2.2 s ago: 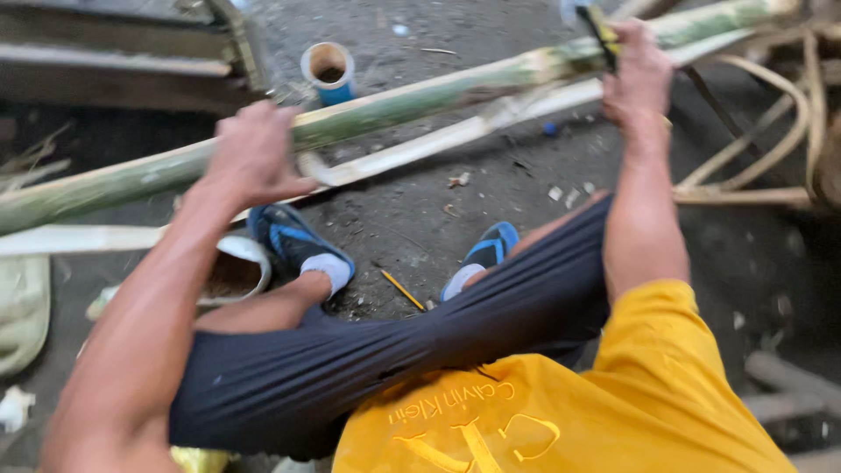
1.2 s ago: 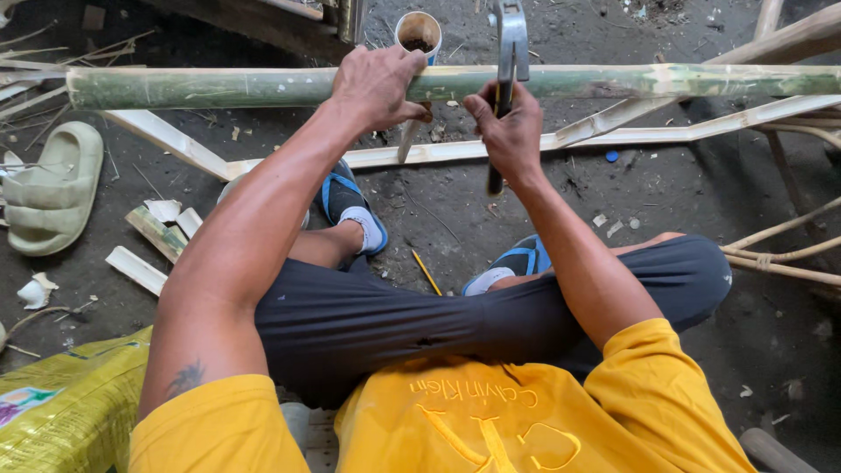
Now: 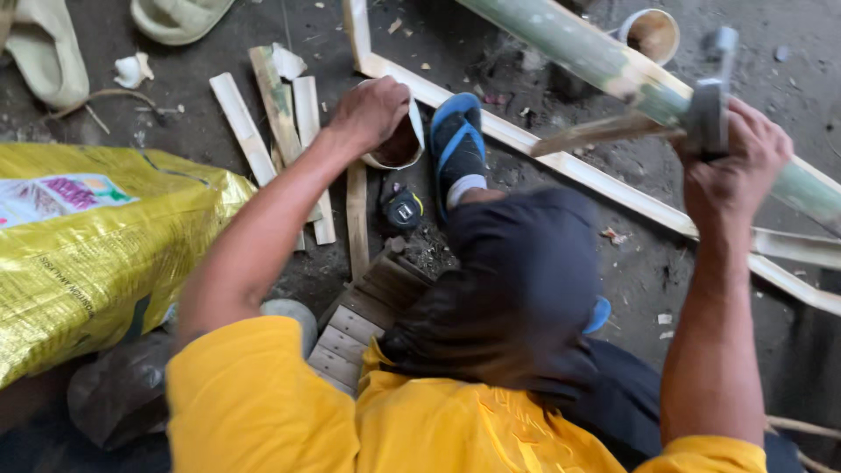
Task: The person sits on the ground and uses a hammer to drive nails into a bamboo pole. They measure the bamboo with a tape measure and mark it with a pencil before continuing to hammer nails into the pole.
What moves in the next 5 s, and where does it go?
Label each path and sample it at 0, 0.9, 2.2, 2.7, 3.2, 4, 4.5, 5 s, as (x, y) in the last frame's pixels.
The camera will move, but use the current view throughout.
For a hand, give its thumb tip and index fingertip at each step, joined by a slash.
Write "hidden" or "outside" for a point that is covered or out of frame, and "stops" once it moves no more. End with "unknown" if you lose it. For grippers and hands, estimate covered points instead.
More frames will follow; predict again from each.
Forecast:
claw hammer with yellow and black handle: (710, 112) (695, 105) outside outside outside (654, 207) (687, 230) (795, 171)
green bamboo pole with attached slat frame: (664, 99) (658, 88) (781, 140) (752, 138) (754, 134) (733, 135) (727, 131) (721, 137)
small metal nail: hidden hidden (737, 87) (704, 99) (704, 100) (675, 108) stops
left hand: (409, 104)/(404, 102) (375, 110)/(375, 116) (747, 92)/(753, 92) (708, 106)/(722, 95) (711, 103)/(731, 93) (666, 130)/(703, 86) (664, 124)/(693, 86) (657, 134)/(683, 89)
right hand: (666, 136)/(696, 111) (666, 131)/(690, 99) (823, 263)/outside (822, 298)/outside outside (658, 215)/(645, 199) (676, 250)/(669, 231) (781, 211)/(786, 197)

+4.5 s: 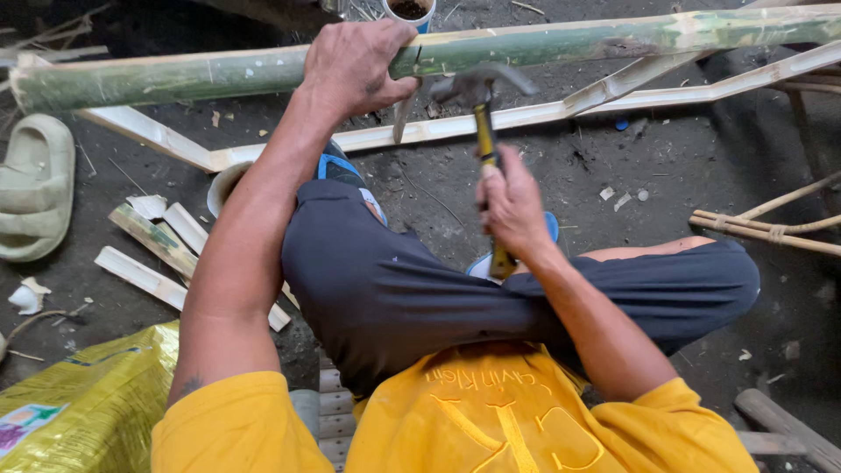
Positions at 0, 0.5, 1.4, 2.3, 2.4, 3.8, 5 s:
claw hammer with yellow and black handle: (488, 145) (482, 60) (472, 78) (457, 46) (452, 35) (530, 58) (519, 65)
green bamboo pole with attached slat frame: (460, 50) (459, 57) (442, 62) (423, 72) (417, 64) (494, 66) (490, 53)
left hand: (411, 77)/(406, 36) (412, 88)/(402, 43) (413, 88)/(374, 48) (270, 192)/(266, 189) (247, 210)/(244, 211) (463, 36)/(464, 30) (447, 40)/(447, 30)
right hand: (490, 166)/(478, 154) (497, 96)/(500, 80) (483, 106)/(496, 97) (455, 74)/(457, 61) (455, 70)/(461, 64) (519, 72)/(526, 45) (526, 103)/(526, 38)

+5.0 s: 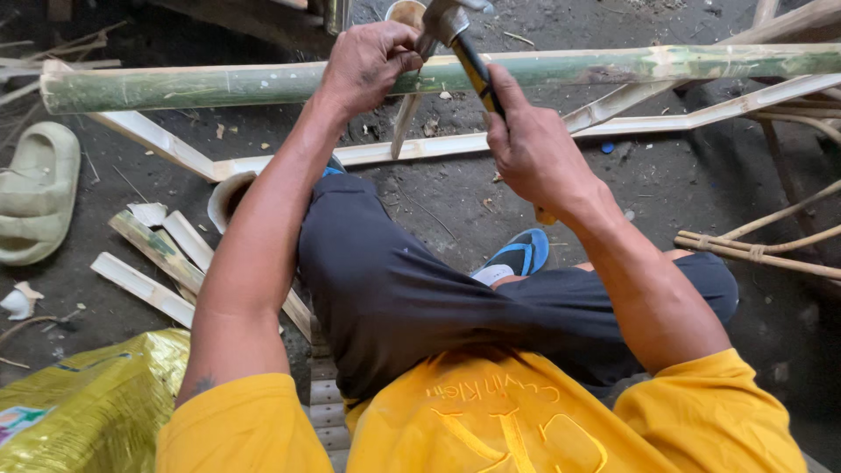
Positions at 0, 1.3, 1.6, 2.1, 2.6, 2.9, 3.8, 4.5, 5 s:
claw hammer with yellow and black handle: (481, 81) (533, 73) (643, 52) (452, 94) (326, 104) (330, 70) (235, 100) (184, 106) (188, 109)
green bamboo pole with attached slat frame: (460, 74) (447, 89) (435, 92) (389, 115) (387, 105) (383, 92) (331, 106) (293, 99) (305, 94)
small metal nail: (420, 66) (414, 83) hidden hidden hidden hidden hidden hidden hidden
left hand: (419, 61)/(419, 52) (365, 66)/(394, 5) (361, 69)/(386, 8) (322, 74)/(328, 26) (244, 238)/(250, 233) (286, 226)/(290, 229) (38, 147)/(48, 125) (39, 157)/(50, 135) (23, 167)/(23, 160)
right hand: (489, 116)/(486, 57) (511, 127)/(505, 71) (605, 82)/(572, 95) (425, 140)/(433, 105) (340, 134)/(326, 106) (357, 113)/(343, 89) (254, 134)/(239, 106) (208, 132)/(185, 103) (213, 135)/(192, 103)

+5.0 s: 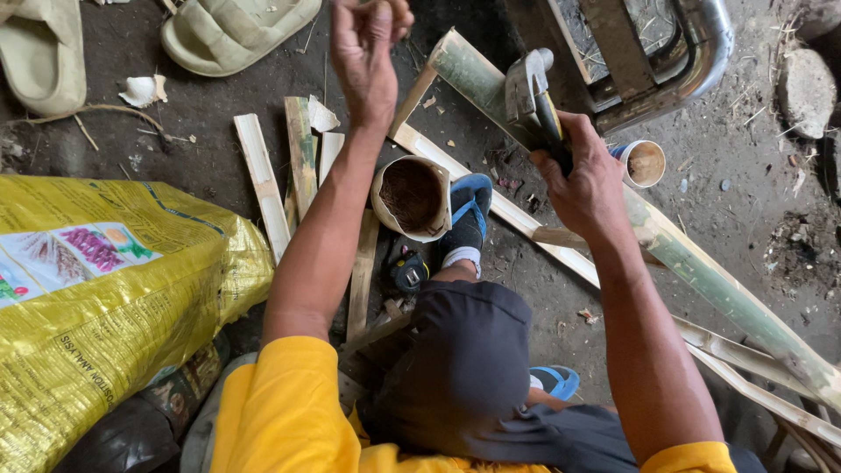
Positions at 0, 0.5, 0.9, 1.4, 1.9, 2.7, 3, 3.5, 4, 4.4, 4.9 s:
claw hammer with yellow and black handle: (547, 116) (545, 113) (555, 110) (653, 87) (671, 80) (586, 47) (593, 50) (600, 60) (588, 60) (583, 65) (702, 103)
green bamboo pole with attached slat frame: (664, 239) (663, 230) (676, 242) (682, 257) (679, 255) (662, 249) (653, 251) stops
left hand: outside (441, 34)/(453, 35) (433, 33)/(447, 38) (451, 42)/(460, 37) (448, 41)/(458, 40) (460, 89)/(448, 20) (466, 90)/(472, 36) (468, 82)/(467, 42) (479, 85)/(465, 57) (475, 84)/(465, 46) (464, 74)/(457, 49)
right hand: (535, 152)/(555, 116) (536, 154)/(553, 116) (540, 141)/(558, 96) (623, 151)/(649, 96) (583, 132)/(588, 80) (573, 75)/(566, 61) (586, 79)/(578, 62) (595, 75)/(583, 56) (586, 82)/(579, 62) (580, 85)/(576, 66) (675, 166)/(687, 106)

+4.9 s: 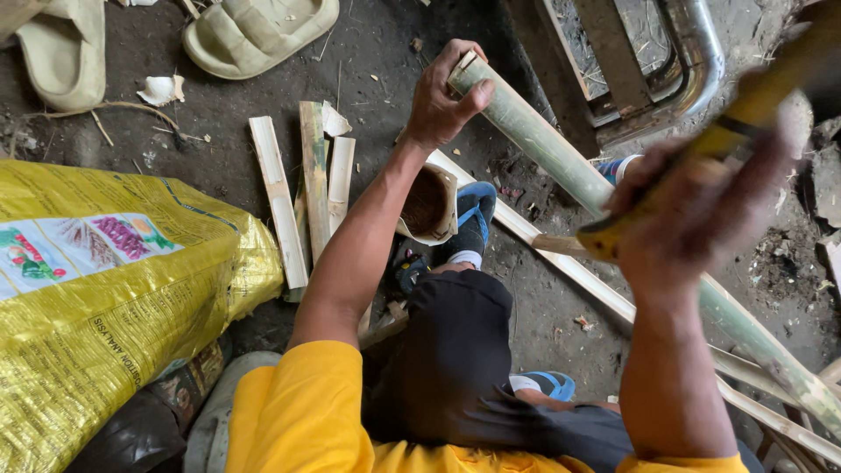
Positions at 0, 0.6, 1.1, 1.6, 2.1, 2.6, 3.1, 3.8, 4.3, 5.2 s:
claw hammer with yellow and black handle: (729, 129) (651, 113) (544, 98) (598, 95) (660, 111) (661, 139) (683, 134) (658, 133) (652, 125) (638, 134)
green bamboo pole with attached slat frame: (664, 260) (676, 264) (670, 261) (667, 263) (677, 279) (679, 286) (684, 290) (662, 291) (665, 285) (660, 281)
left hand: (488, 88)/(480, 63) (491, 83)/(482, 58) (483, 93)/(472, 32) (481, 89)/(467, 22) (475, 94)/(458, 14) (411, 178)/(408, 181) (405, 177)/(406, 175) (449, 20)/(453, 9) (457, 27)/(458, 20) (462, 28)/(461, 21)
right hand: (703, 186)/(714, 130) (546, 139)/(547, 115) (549, 123)/(535, 136) (578, 130)/(576, 136) (642, 122)/(624, 132) (640, 136)/(620, 148) (631, 140)/(621, 153) (622, 128)/(608, 137) (617, 128)/(607, 135) (589, 140)/(627, 88)

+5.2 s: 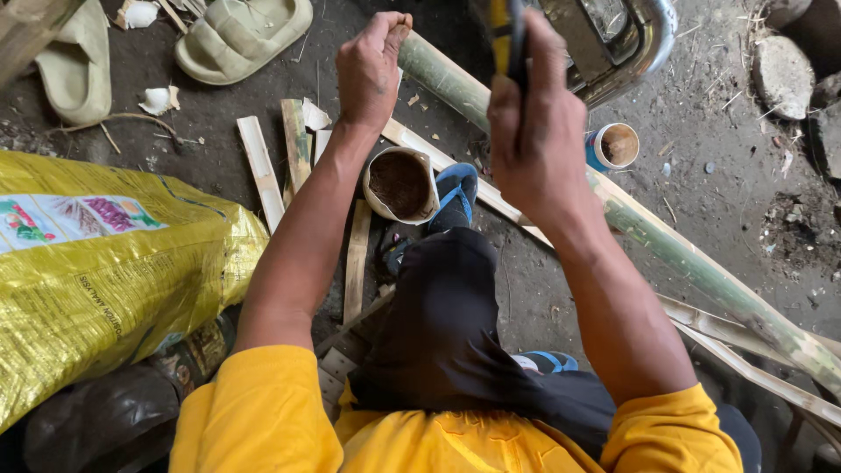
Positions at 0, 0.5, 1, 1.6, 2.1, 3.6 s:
claw hammer with yellow and black handle: (507, 46) (672, 39) (673, 46) (469, 48) (455, 48) (580, 365)
green bamboo pole with attached slat frame: (631, 221) (645, 225) (647, 230) (623, 205) (617, 206) (641, 223)
left hand: (405, 27)/(405, 23) (431, 64)/(384, 16) (428, 66)/(400, 29) (425, 62)/(399, 23) (421, 67)/(378, 19) (527, 241)/(533, 192)
right hand: (500, 79)/(515, 26) (614, 78)/(642, 2) (611, 59)/outside (458, 97)/(470, 83) (448, 83)/(471, 82) (730, 327)/(726, 323)

